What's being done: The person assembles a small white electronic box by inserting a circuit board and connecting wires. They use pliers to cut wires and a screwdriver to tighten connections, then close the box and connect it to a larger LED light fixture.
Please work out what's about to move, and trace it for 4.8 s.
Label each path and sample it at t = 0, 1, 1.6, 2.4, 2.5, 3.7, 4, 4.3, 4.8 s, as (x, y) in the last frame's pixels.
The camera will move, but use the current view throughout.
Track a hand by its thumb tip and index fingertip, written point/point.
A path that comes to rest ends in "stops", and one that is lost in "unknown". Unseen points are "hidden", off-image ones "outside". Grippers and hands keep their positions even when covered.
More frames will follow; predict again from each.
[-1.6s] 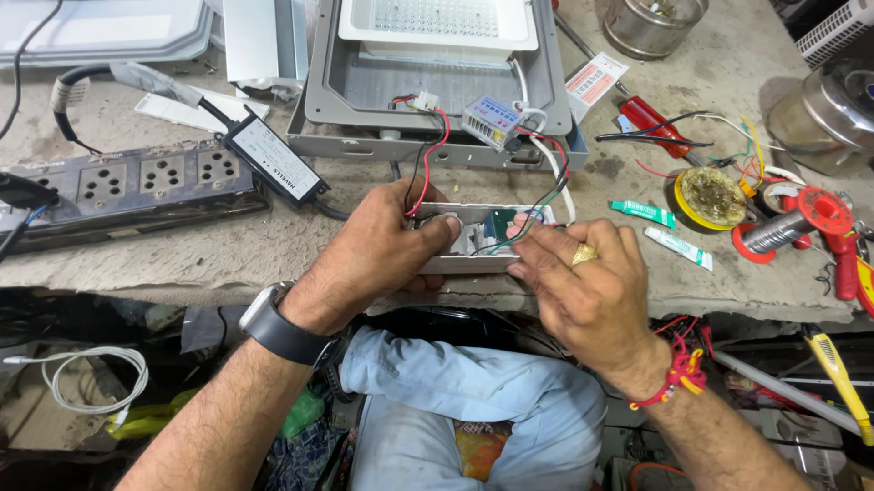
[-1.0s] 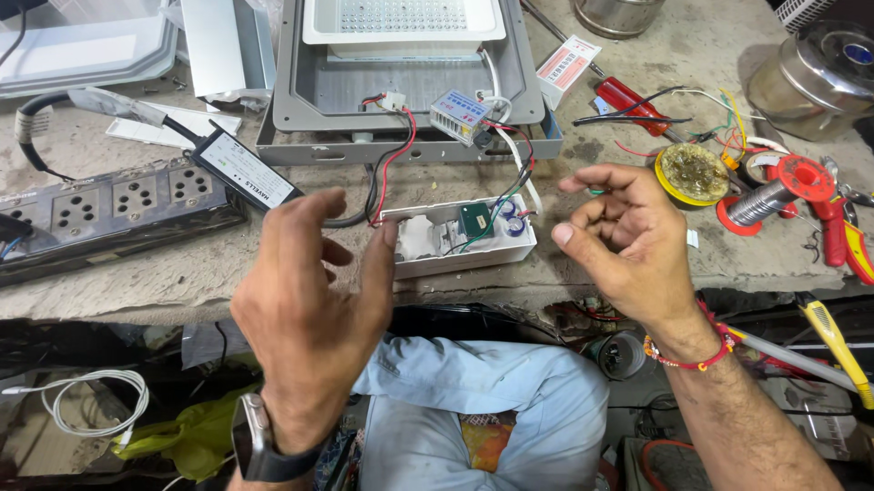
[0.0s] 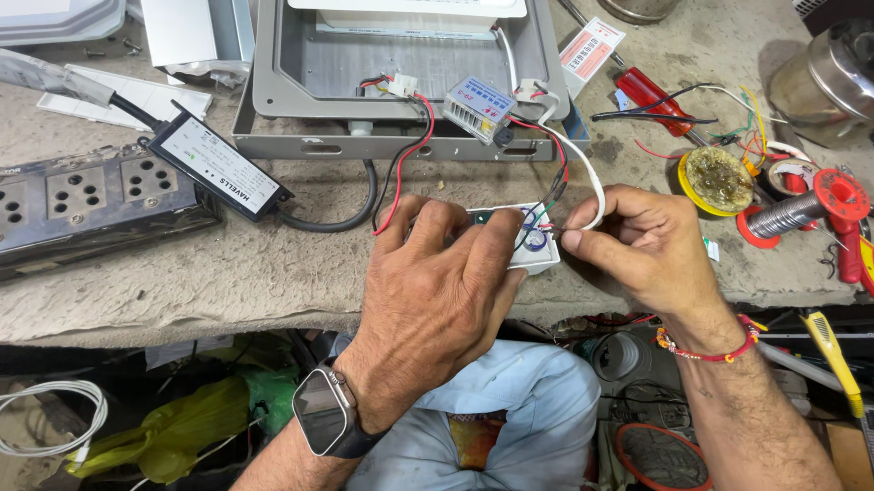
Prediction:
small white plastic electronics box: (516, 235) (423, 291) (409, 283) (404, 270) (401, 271) (454, 258) (442, 261) (442, 262) (456, 267)
small blue-labelled module with wires: (478, 108) (478, 108) (478, 108) (478, 108) (478, 108) (478, 108) (478, 108) (478, 108) (418, 80)
short white cable: (595, 184) hidden (559, 183) stops
red and black wire pair: (397, 170) (397, 170) (370, 182) (355, 187) (356, 188) (361, 185) stops
left hand: (517, 279)/(516, 214) (360, 273)/(337, 231) (363, 268)/(364, 252) (355, 268)/(352, 246) (356, 267)/(350, 250) (371, 304)/(359, 261) (411, 308)/(366, 266) (404, 281)/(360, 245) (396, 284)/(358, 214)
right hand: (572, 240)/(574, 229) (464, 232)/(417, 208) (403, 264)/(386, 243) (422, 268)/(394, 257) (422, 274)/(393, 260) (549, 233)/(553, 218) (515, 261)/(510, 234) (498, 251)/(498, 221) (436, 217)/(439, 195)

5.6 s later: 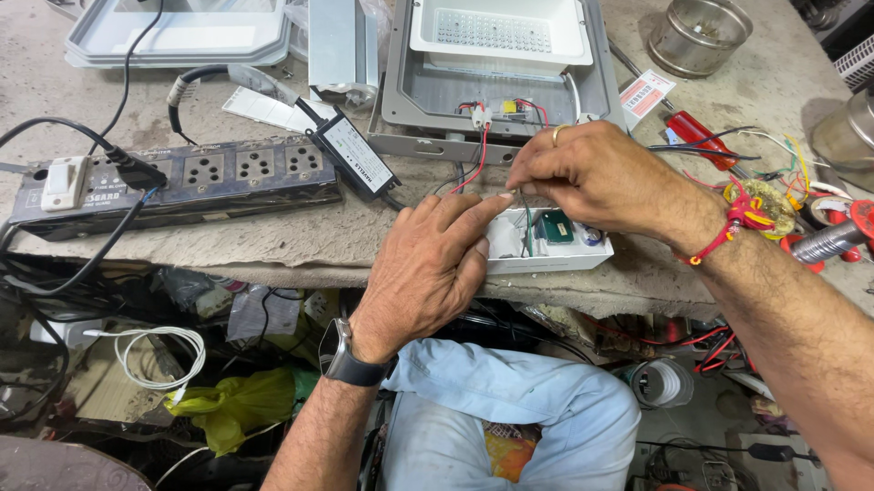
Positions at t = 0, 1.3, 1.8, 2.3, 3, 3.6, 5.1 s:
small white plastic electronics box: (544, 240) (543, 251) (536, 242) (531, 242) (521, 244) (513, 236) (521, 241)
red and yellow cutting pliers: outside outside hidden hidden (531, 210) (523, 191) (526, 190)
left hand: (477, 247)/(505, 194) (486, 281)/(485, 217) (497, 285)/(484, 205) (497, 285)/(482, 208) (493, 284)/(479, 204) (485, 278)/(473, 200) (484, 289)/(472, 206)
right hand: (524, 193)/(510, 185) outside unknown

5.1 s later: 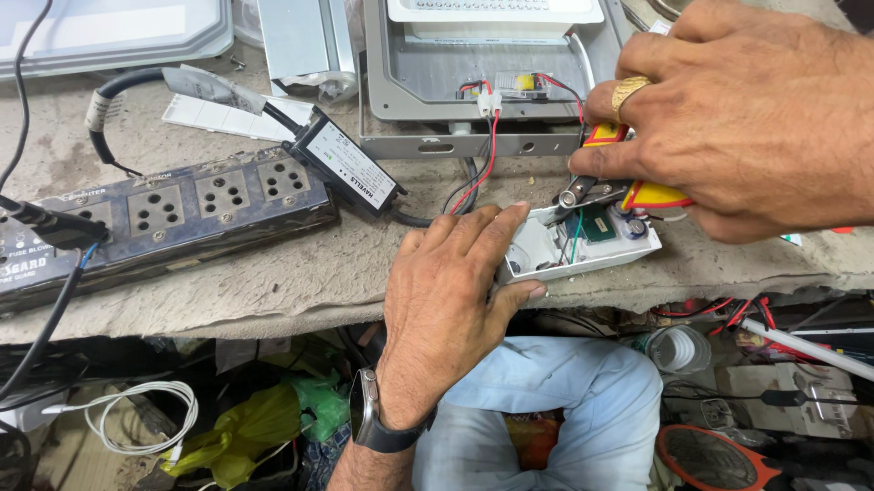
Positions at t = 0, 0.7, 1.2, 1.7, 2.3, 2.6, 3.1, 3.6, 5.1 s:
red and yellow cutting pliers: (621, 188) (623, 189) (619, 190) (620, 189) (621, 194) (620, 194) (645, 160) (633, 195) (611, 203)
right hand: (707, 194)/(582, 157) (723, 203)/(602, 152) (710, 199)/(602, 156) (715, 195)/(604, 150) (716, 193)/(611, 152) (712, 177)/(620, 145) (706, 165)/(610, 120) (728, 191)/(607, 148) (706, 189)/(613, 154)

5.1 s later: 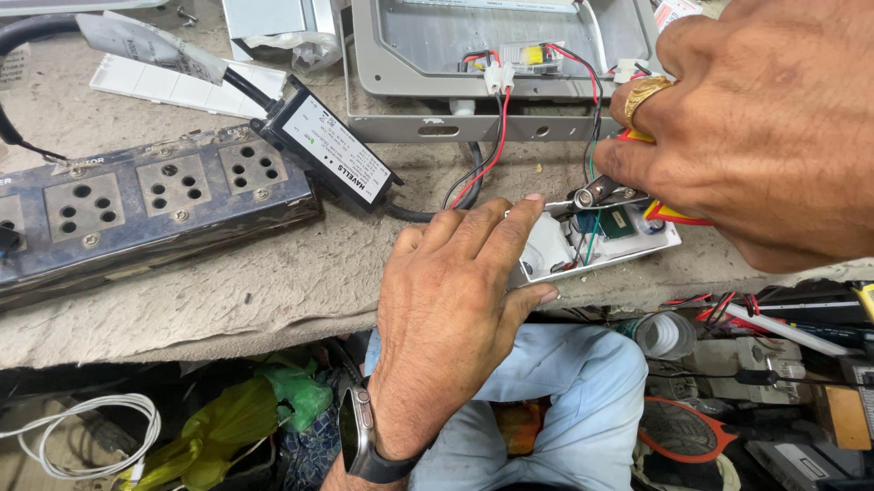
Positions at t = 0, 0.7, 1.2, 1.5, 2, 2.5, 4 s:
small white plastic electronics box: (598, 236) (596, 232) (597, 236) (593, 237) (576, 225) (588, 236) (566, 231)
red and yellow cutting pliers: (631, 196) (667, 158) (639, 194) (639, 195) (626, 171) (640, 203) (615, 244)
left hand: (550, 300)/(531, 197) (547, 301)/(529, 197) (549, 300)/(530, 195) (546, 301)/(528, 201) (537, 281)/(521, 185) (550, 294)/(533, 190) (556, 289)/(525, 188)
right hand: (741, 185)/(635, 142) (755, 172)/(633, 111) (753, 222)/(630, 140) (752, 216)/(661, 152) (612, 174)/(606, 131) (722, 226)/(645, 140) (653, 271)/(640, 195)

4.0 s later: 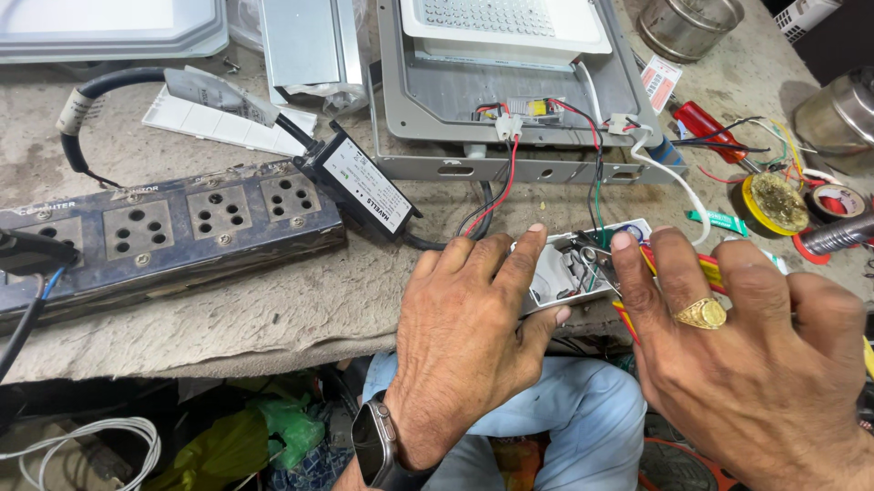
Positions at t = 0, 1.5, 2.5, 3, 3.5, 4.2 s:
red and yellow cutting pliers: (617, 280) (621, 268) (616, 283) (622, 276) (619, 273) (663, 277)
right hand: (653, 305)/(639, 235) (657, 296)/(629, 217) (651, 319)/(638, 244) (658, 331)/(645, 238) (651, 321)/(638, 240) (634, 299)/(631, 243)

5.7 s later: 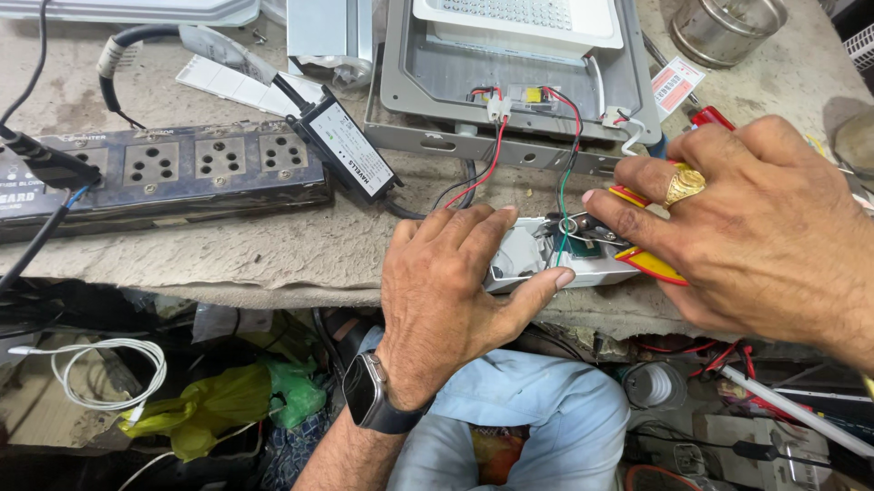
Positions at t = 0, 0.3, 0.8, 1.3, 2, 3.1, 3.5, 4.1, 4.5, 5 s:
red and yellow cutting pliers: (615, 237) (617, 220) (612, 228) (625, 224) (623, 225) (585, 259) (689, 266) (746, 175) (775, 178) (842, 184)
left hand: (567, 282)/(510, 213) (564, 282)/(510, 210) (566, 280)/(510, 213) (567, 283)/(512, 213) (567, 289)/(511, 217) (562, 292)/(510, 218) (557, 297)/(510, 220) stops
right hand: (671, 272)/(595, 192) (677, 250)/(591, 182) (655, 238)/(596, 183) (672, 248)/(604, 185) (672, 257)/(607, 180) (625, 293)/(607, 219) (703, 318)/(703, 216) (701, 212)/(776, 155) (751, 146)/(840, 122) (569, 216)/(549, 188)

